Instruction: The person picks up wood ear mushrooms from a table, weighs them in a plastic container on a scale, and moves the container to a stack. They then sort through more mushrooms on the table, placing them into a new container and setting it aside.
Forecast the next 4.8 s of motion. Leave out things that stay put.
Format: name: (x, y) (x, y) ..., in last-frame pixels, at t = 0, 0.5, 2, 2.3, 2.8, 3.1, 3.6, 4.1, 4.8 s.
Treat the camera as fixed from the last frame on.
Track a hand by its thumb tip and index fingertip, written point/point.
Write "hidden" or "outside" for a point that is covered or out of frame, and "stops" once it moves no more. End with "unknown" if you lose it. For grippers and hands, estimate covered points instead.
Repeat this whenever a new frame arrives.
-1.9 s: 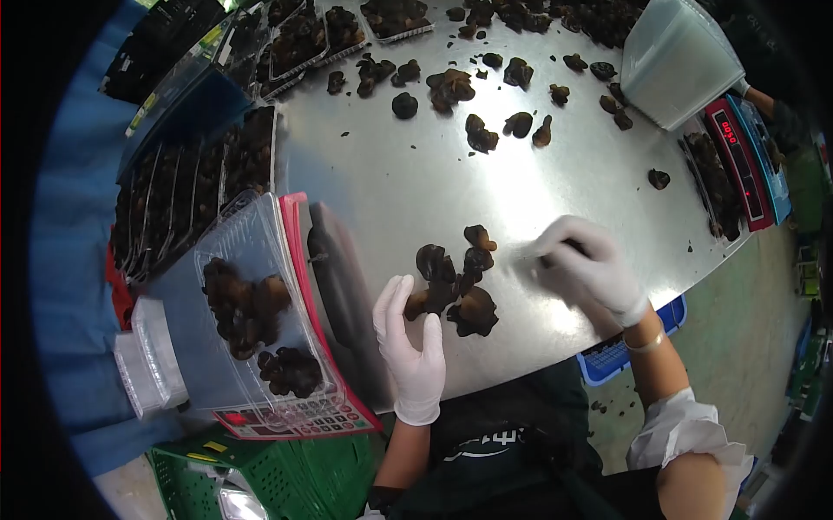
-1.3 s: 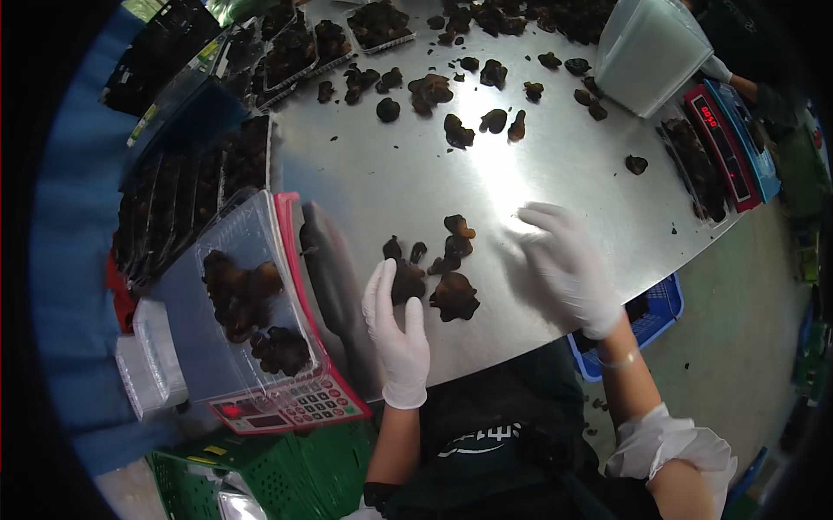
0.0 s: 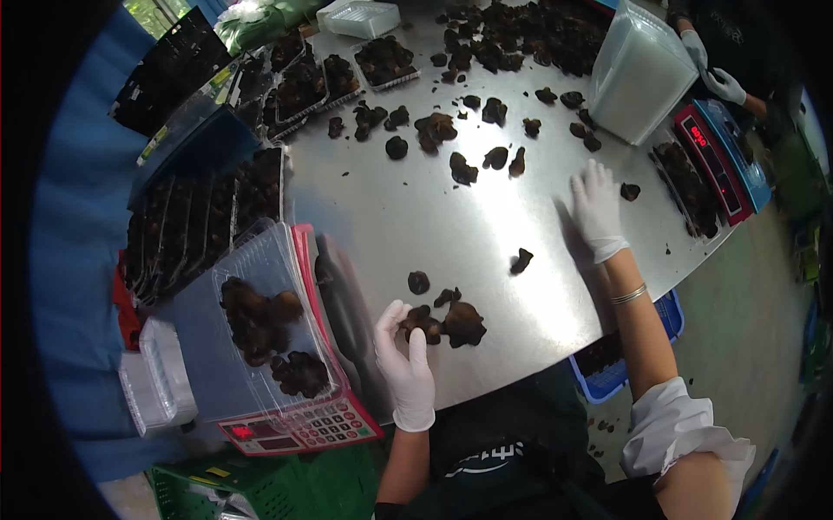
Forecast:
handful of wood ear mushrooms: (445, 320) (445, 320) (445, 320) (445, 320) (445, 320) (459, 295) (317, 354) (261, 346) hidden
left hand: (415, 333)/(397, 306) (426, 329)/(405, 303) (420, 328)/(404, 302) (423, 308)/(406, 276) (466, 366)/(410, 294) (451, 315)/(430, 261) (338, 378)/(270, 320) (253, 421)/(211, 387) (473, 358)/(479, 343)
right hand: (559, 203)/(567, 171) (483, 174)/(483, 170) (509, 168)/(513, 156) (494, 262)/(488, 247) (520, 368)/(497, 275) (476, 315)/(445, 262) (347, 376)/(283, 329) (329, 305)/(291, 279) (444, 186)/(449, 139)

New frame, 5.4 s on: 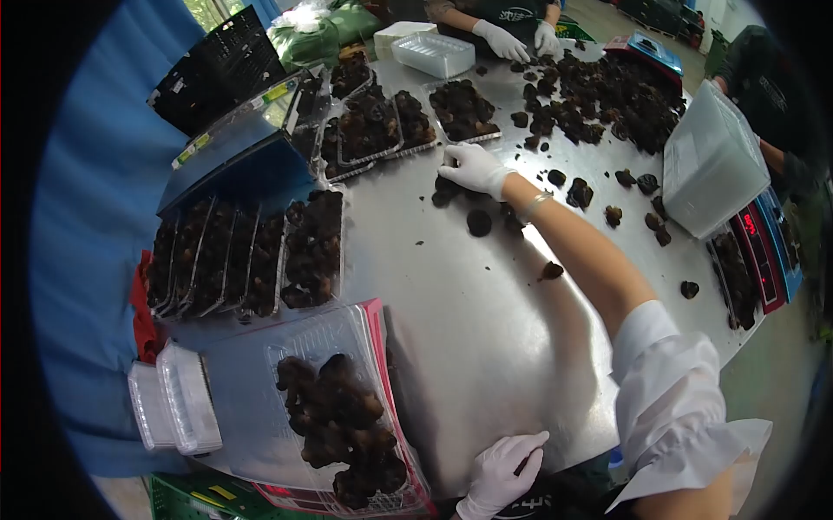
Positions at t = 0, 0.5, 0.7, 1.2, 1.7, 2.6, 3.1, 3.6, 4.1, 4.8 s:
large brown wood ear mushroom cluster: (522, 213) (522, 213) (522, 212) (534, 247) (534, 247) (534, 247) (534, 247) (534, 247) (534, 247) (523, 243)
small brown wood ear mushroom: hidden (450, 317) (450, 317) (450, 317) (450, 317) (450, 317) (450, 317) (450, 317) (450, 317) (477, 363)
round dark wood ear mushroom: hidden (516, 311) (516, 311) (516, 311) (516, 311) (516, 311) (516, 311) (548, 356) (616, 402) (616, 402)
small dark wood ear mushroom: hidden (489, 403) (489, 403) (487, 411) (476, 412) (466, 419) (614, 409) hidden hidden hidden
left hand: (538, 448)/(544, 435) (517, 446)/(505, 420) (506, 443)/(485, 413) (488, 416)/(462, 383) (467, 418)/(449, 395) (446, 419)/(429, 398) (587, 415)/(577, 377) (509, 427)/(522, 418) (443, 329)/(429, 299) (468, 377)/(449, 345)
right hand: (442, 171)/(449, 168) (546, 242)/(545, 231) (513, 227)/(517, 216) (532, 361)/(522, 350) (479, 236)/(468, 230) (569, 398)/(551, 373) (534, 439)/(510, 422) (535, 358)/(522, 341) (553, 297)/(548, 260) (538, 253)/(526, 245)

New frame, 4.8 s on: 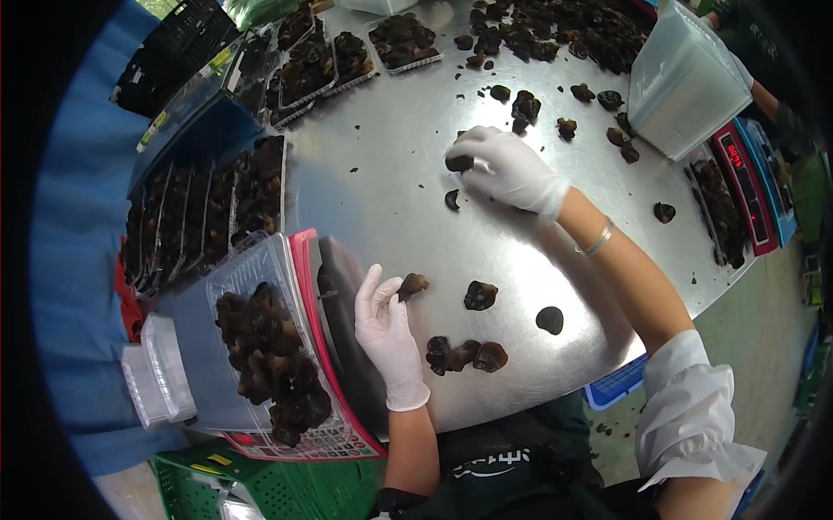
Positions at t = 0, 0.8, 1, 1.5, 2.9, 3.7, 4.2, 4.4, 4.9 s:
handful of wood ear mushrooms: (465, 355) (465, 355) (465, 355) (479, 314) (232, 364) hidden hidden hidden hidden
small brown wood ear mushroom: (411, 286) (431, 258) hidden hidden hidden hidden hidden hidden hidden
round dark wood ear mushroom: (549, 320) (532, 324) (545, 328) hidden hidden hidden hidden hidden hidden
left hand: (400, 301)/(377, 267) (446, 268)/(444, 231) (435, 320)/(413, 275) (473, 340)/(449, 294) (237, 430)/(211, 389) (205, 365)/(200, 341) (207, 329)/(192, 298) (405, 465)/(419, 458) (490, 383)/(498, 372)
right hand: (470, 164)/(455, 156) (529, 335)/(516, 310) (551, 298)/(538, 264) (487, 346)/(469, 290) (254, 369)/(236, 372) (479, 325)/(486, 336) (477, 342)/(454, 315) (387, 337)/(370, 294) (442, 159)/(473, 123)

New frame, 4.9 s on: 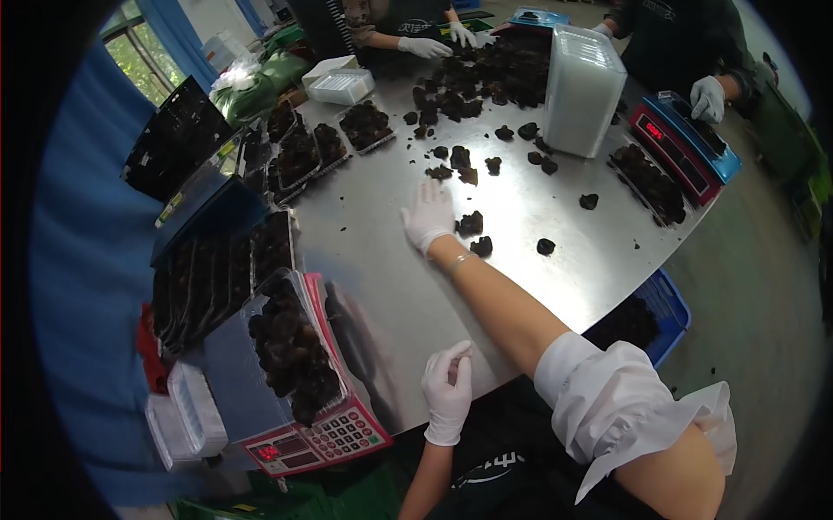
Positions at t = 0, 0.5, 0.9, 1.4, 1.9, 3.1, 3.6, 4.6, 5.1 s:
dark wood ear mushroom: hidden hidden hidden (454, 157) (457, 156) (386, 292) (447, 325) hidden hidden
left hand: (463, 359)/(466, 347) (472, 360)/(476, 351) (469, 361)/(469, 351) (471, 360)/(475, 350) (474, 354)/(477, 342) (428, 361)/(415, 340) (447, 349)/(447, 339) (454, 364)/(453, 357) (456, 365)/(457, 357)
right hand: (404, 210)/(422, 179) (622, 263)/(636, 246) (626, 257)/(625, 251) (505, 236)/(514, 202) (457, 164)/(464, 151) (377, 274)/(378, 294) (433, 314)/(439, 309) (274, 375)/(245, 356) (379, 309)/(403, 315)

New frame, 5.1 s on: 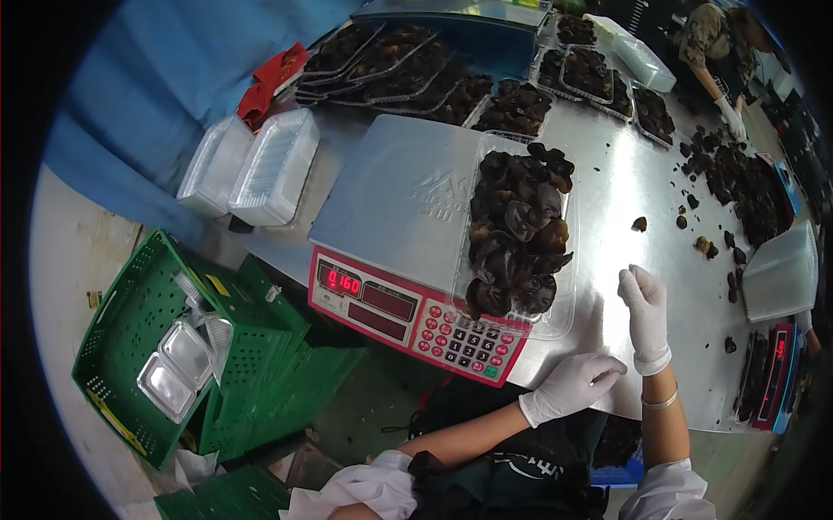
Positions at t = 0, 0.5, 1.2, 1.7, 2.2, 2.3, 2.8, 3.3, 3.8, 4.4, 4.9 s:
broad dark wood ear mushroom: (740, 257) (740, 257) (740, 257) (740, 257) (740, 257) (740, 257) (740, 257) (732, 245) (695, 305) (633, 365) (643, 291)
left hand: (615, 374)/(621, 368) (616, 377)/(623, 370) (610, 377)/(620, 372) (613, 377)/(623, 371) (611, 378)/(622, 374) (612, 378)/(622, 374) (613, 379)/(622, 375) (615, 376)/(626, 370) (614, 379)/(622, 369) (619, 360)/(615, 315) (597, 365)/(603, 339)
right hand: (618, 276)/(630, 301) (592, 293)/(596, 280) (681, 201)/(703, 199) (714, 216)/(721, 215) (722, 376)/(730, 372) (720, 402)/(728, 398) (743, 348)/(752, 328) (739, 245)/(734, 236) (706, 305)/(703, 285) (682, 354)/(688, 335) (648, 283)/(636, 264)

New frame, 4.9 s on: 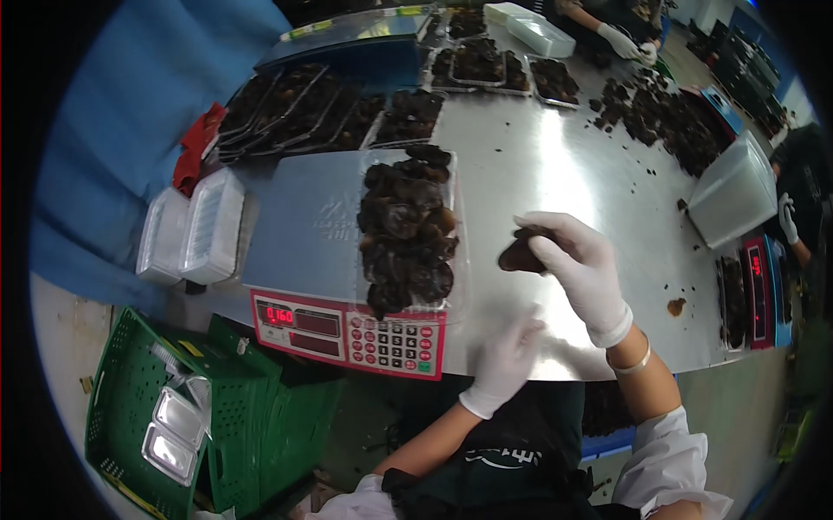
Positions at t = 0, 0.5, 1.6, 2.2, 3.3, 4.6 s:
clear plastic tray of mushrooms: (407, 234) (407, 234) (407, 234) (417, 232) (388, 118) (374, 119)
broad dark wood ear mushroom: (526, 251) (397, 190) hidden hidden hidden hidden
left hand: (535, 337)/(535, 310) (545, 344)/(551, 326) (547, 347)/(555, 333) (547, 347)/(553, 334) (542, 348)/(549, 339) (212, 231)/(209, 244)
right hand: (532, 242)/(516, 228) (424, 197)/(429, 176) (456, 249)/(473, 216) (454, 260)/(469, 214) (396, 120)/(407, 109) (655, 327)/(649, 313)

